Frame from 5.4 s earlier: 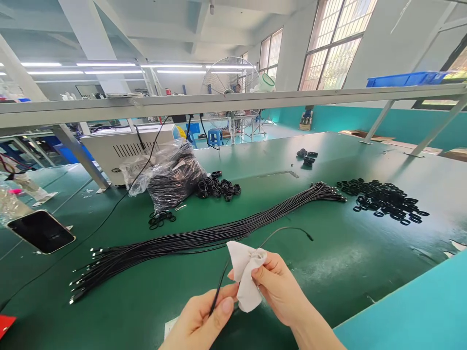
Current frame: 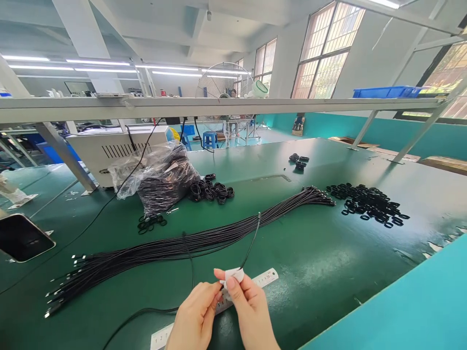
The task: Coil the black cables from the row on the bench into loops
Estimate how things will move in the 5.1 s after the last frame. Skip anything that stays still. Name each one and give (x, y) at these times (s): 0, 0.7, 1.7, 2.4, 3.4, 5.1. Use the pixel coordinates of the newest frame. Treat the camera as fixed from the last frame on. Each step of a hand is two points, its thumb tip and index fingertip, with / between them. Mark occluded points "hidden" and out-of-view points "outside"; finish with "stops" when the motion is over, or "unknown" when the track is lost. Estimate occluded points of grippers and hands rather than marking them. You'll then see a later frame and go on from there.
black cable: (142, 311) (148, 318) (148, 308) (200, 332) (210, 330) (155, 305)
white wiping cloth: (233, 277) (242, 271) (260, 258) (249, 267) (245, 273) (246, 243)
left hand: (217, 293)/(227, 287) (216, 294)/(225, 292) (218, 288)/(223, 279) (197, 287)/(196, 274) (199, 281)/(203, 285) unknown
right hand: (231, 270)/(220, 268) (247, 253)/(232, 261) (268, 244)/(256, 240) (255, 251)/(245, 251) (251, 246)/(239, 253) (245, 249)/(247, 250)

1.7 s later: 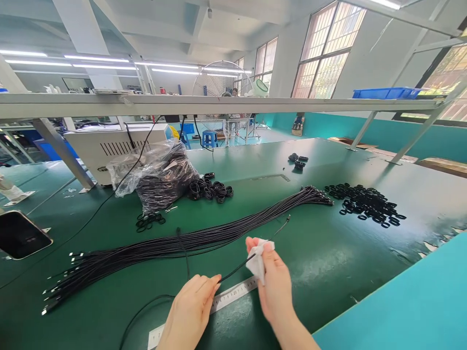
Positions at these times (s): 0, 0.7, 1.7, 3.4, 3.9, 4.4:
black cable: (146, 306) (198, 331) (208, 329) (153, 304) (163, 308) outside
white wiping cloth: (258, 258) (248, 266) (244, 272) (245, 243) (264, 232) (267, 248)
left hand: (217, 287)/(222, 278) (196, 286)/(194, 273) (197, 280)/(201, 284) unknown
right hand: (266, 243)/(255, 239) (253, 250)/(244, 251) (249, 246)/(238, 252) (243, 249)/(246, 249) (263, 230)/(261, 228) (283, 228)/(262, 223)

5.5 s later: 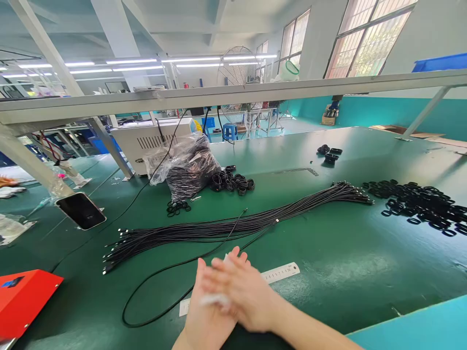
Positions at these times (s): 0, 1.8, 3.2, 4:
white wiping cloth: (217, 297) outside hidden (209, 296)
left hand: (210, 252)/(242, 244) (256, 284)/(255, 267) (231, 270)/(254, 263) (202, 269)/(218, 278)
right hand: (221, 302)/(204, 278) (230, 338)/(215, 295) (260, 242)/(218, 242) (234, 254)/(230, 232)

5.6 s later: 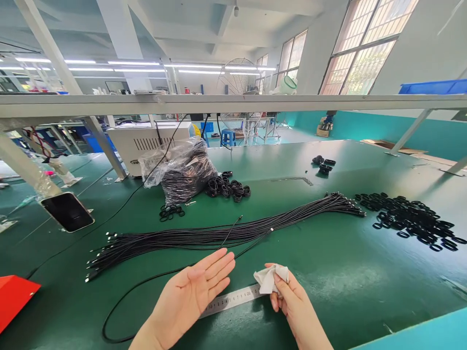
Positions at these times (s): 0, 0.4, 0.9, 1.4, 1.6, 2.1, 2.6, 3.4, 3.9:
black cable: (107, 340) (107, 340) (107, 340) (107, 340) (107, 340) (148, 328) (148, 326) (200, 297) (219, 281)
white wiping cloth: (270, 278) (274, 266) (217, 288) (225, 272) (305, 245) (308, 251) (233, 283) (281, 251) (300, 243)
left hand: (204, 265)/(226, 253) (203, 259)/(219, 260) (226, 307)/(227, 265) (236, 320)/(237, 277) (219, 296)/(223, 272) (205, 294)/(207, 292) (195, 279)/(196, 283) unknown
right hand: (274, 269)/(265, 266) (277, 265)/(276, 256) (239, 312)/(220, 293) (254, 294)/(232, 277) (305, 261)/(298, 242) (309, 257)/(302, 251) (239, 272)/(239, 272) (286, 243)/(284, 248) (307, 235)/(301, 239)

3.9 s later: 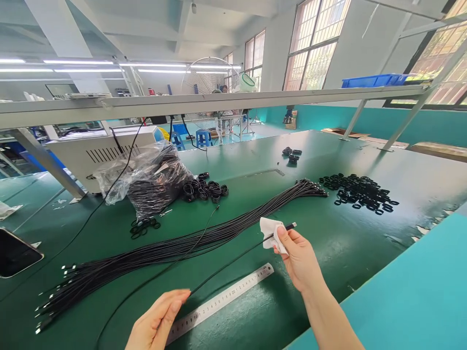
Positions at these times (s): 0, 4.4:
black cable: (186, 297) (213, 261)
white wiping cloth: (274, 234) (328, 190)
right hand: (278, 226)/(275, 230) (329, 190)/(319, 189)

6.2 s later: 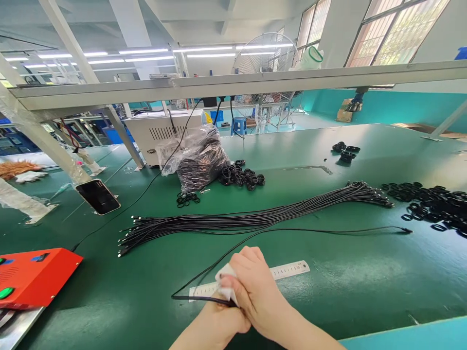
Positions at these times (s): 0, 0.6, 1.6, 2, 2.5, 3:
black cable: hidden (258, 232) (265, 230) (272, 224) stops
white wiping cloth: (226, 283) (240, 297) (336, 255) stops
right hand: (226, 273)/(226, 288) (251, 288)/(236, 269) (211, 263)/(203, 254) (232, 234)/(222, 236) stops

